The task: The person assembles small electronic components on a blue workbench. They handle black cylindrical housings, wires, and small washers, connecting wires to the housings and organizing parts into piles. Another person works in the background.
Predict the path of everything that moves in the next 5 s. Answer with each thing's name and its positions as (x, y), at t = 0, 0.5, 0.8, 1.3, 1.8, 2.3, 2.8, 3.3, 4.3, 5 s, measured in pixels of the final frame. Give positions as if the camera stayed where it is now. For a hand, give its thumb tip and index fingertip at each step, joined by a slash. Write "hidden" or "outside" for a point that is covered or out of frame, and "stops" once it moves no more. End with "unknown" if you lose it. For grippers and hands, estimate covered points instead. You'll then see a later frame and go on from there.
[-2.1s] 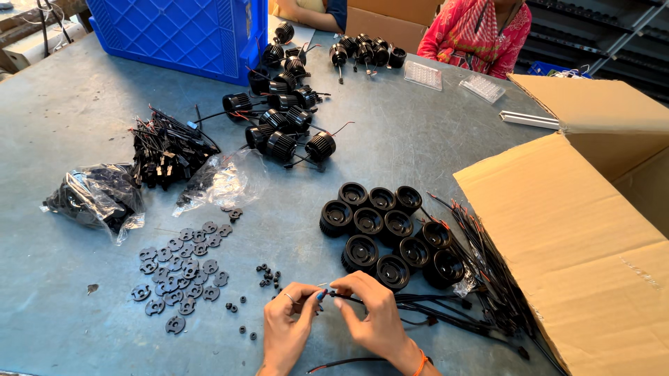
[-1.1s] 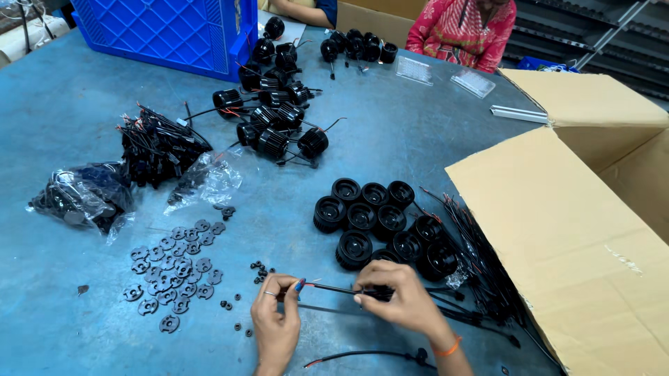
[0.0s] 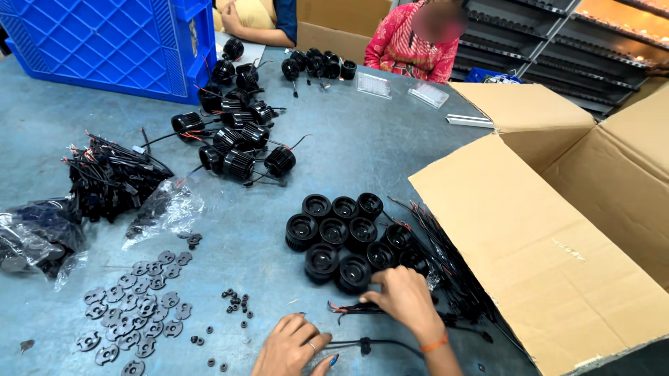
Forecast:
black cable with red wire tip: hidden hidden hidden (419, 320) (406, 294) (372, 320) (383, 313) (385, 312) (384, 315) (373, 317)
flat black notched plate: hidden hidden hidden hidden hidden hidden hidden (154, 321) (125, 314) (299, 295)
left hand: (330, 360)/(329, 337) (330, 355)/(325, 335) (311, 331)/(311, 327) (301, 326)/(304, 320) (238, 317)/(233, 299) (182, 326)/(179, 311) (173, 316)/(164, 306) (163, 315)/(157, 308) (132, 322)/(114, 307) (295, 304)/(293, 291)
right hand: (363, 300)/(373, 284) (351, 279)/(368, 284) (363, 311)/(362, 299) (388, 310)/(383, 303) (376, 264)/(373, 259) (323, 315)/(316, 298) (335, 317)/(322, 309) (334, 318)/(322, 311) (328, 318)/(322, 311) (324, 303)/(321, 292)

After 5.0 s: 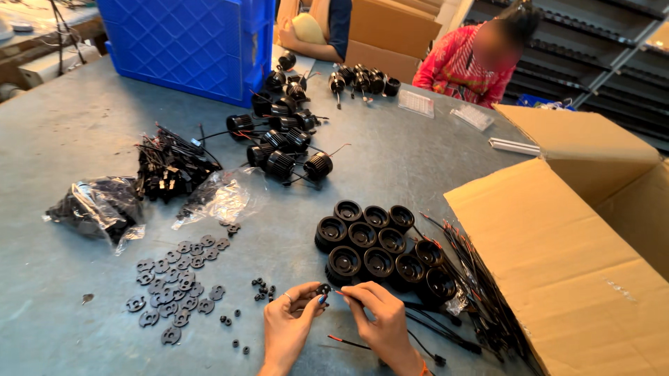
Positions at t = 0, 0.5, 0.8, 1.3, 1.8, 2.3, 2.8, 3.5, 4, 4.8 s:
black cable with red wire tip: (395, 320) (394, 322) (390, 319) (385, 318) (379, 311) (375, 312) (374, 309) (375, 313) (376, 312) (376, 319)
flat black notched plate: (324, 289) (329, 302) (330, 304) (332, 300) (335, 303) (331, 299) (331, 298) (335, 305) (334, 301) hidden
left hand: (320, 297)/(319, 284) (326, 308)/(326, 297) (327, 310)/(324, 303) (327, 311)/(325, 305) (329, 311)/(320, 299) (326, 312)/(324, 296) (327, 313)/(326, 296) (330, 313)/(329, 291) (322, 304)/(325, 301) (312, 300)/(312, 293)
right hand: (348, 298)/(346, 288) (343, 304)/(342, 296) (342, 307)/(341, 297) (342, 307)/(338, 286) (343, 307)/(344, 281) (347, 296)/(343, 287) (343, 304)/(339, 298) (341, 307)/(341, 305) (333, 311)/(333, 293) (338, 310)/(336, 300)

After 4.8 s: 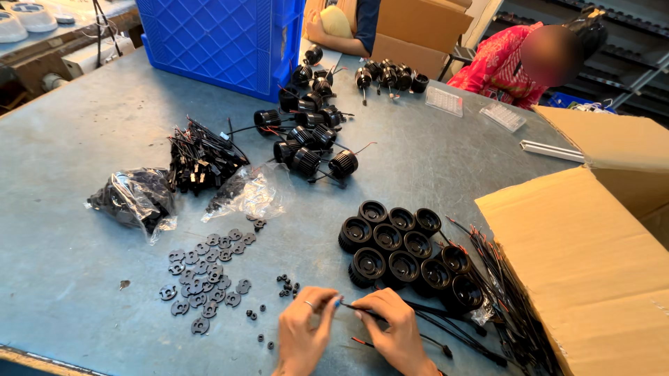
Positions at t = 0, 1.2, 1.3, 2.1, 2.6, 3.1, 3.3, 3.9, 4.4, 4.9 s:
black cable with red wire tip: (397, 325) (409, 318) (410, 318) (411, 318) (411, 317) (407, 317) (406, 319) (406, 320) (408, 323) (403, 328)
small black grommet: hidden (347, 293) (348, 295) (356, 300) (356, 301) (351, 298) (358, 305) (351, 304) (355, 305) hidden
left hand: (333, 301)/(334, 293) (338, 295)/(341, 284) (338, 298)/(343, 287) (346, 303)/(349, 297) (348, 306)/(349, 299) (344, 304)/(345, 293) (349, 306)/(352, 298) (344, 300)/(347, 297) (346, 300)/(347, 298) (350, 300)/(346, 310)
right hand: (359, 313)/(357, 302) (373, 302)/(367, 291) (369, 303)/(366, 291) (371, 301)/(373, 297) (369, 304)/(371, 299) (368, 306)/(362, 294) (365, 308)/(364, 289) (362, 309)/(365, 298) (363, 314)/(366, 301) (357, 319)/(361, 306)

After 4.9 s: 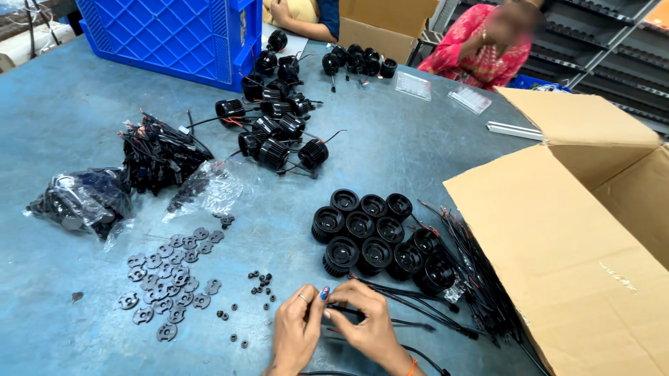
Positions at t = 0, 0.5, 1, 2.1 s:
black cable with red wire tip: (376, 316) (361, 308) (361, 301) (392, 325)
flat black notched plate: hidden (349, 304) hidden (372, 324)
left hand: (322, 294)/(318, 304) (306, 285)/(302, 299) (302, 287)/(303, 298) (347, 330)/(343, 316)
right hand: (328, 312)/(332, 299) (332, 308)/(338, 298) (332, 306)/(334, 289) (379, 287)/(381, 282)

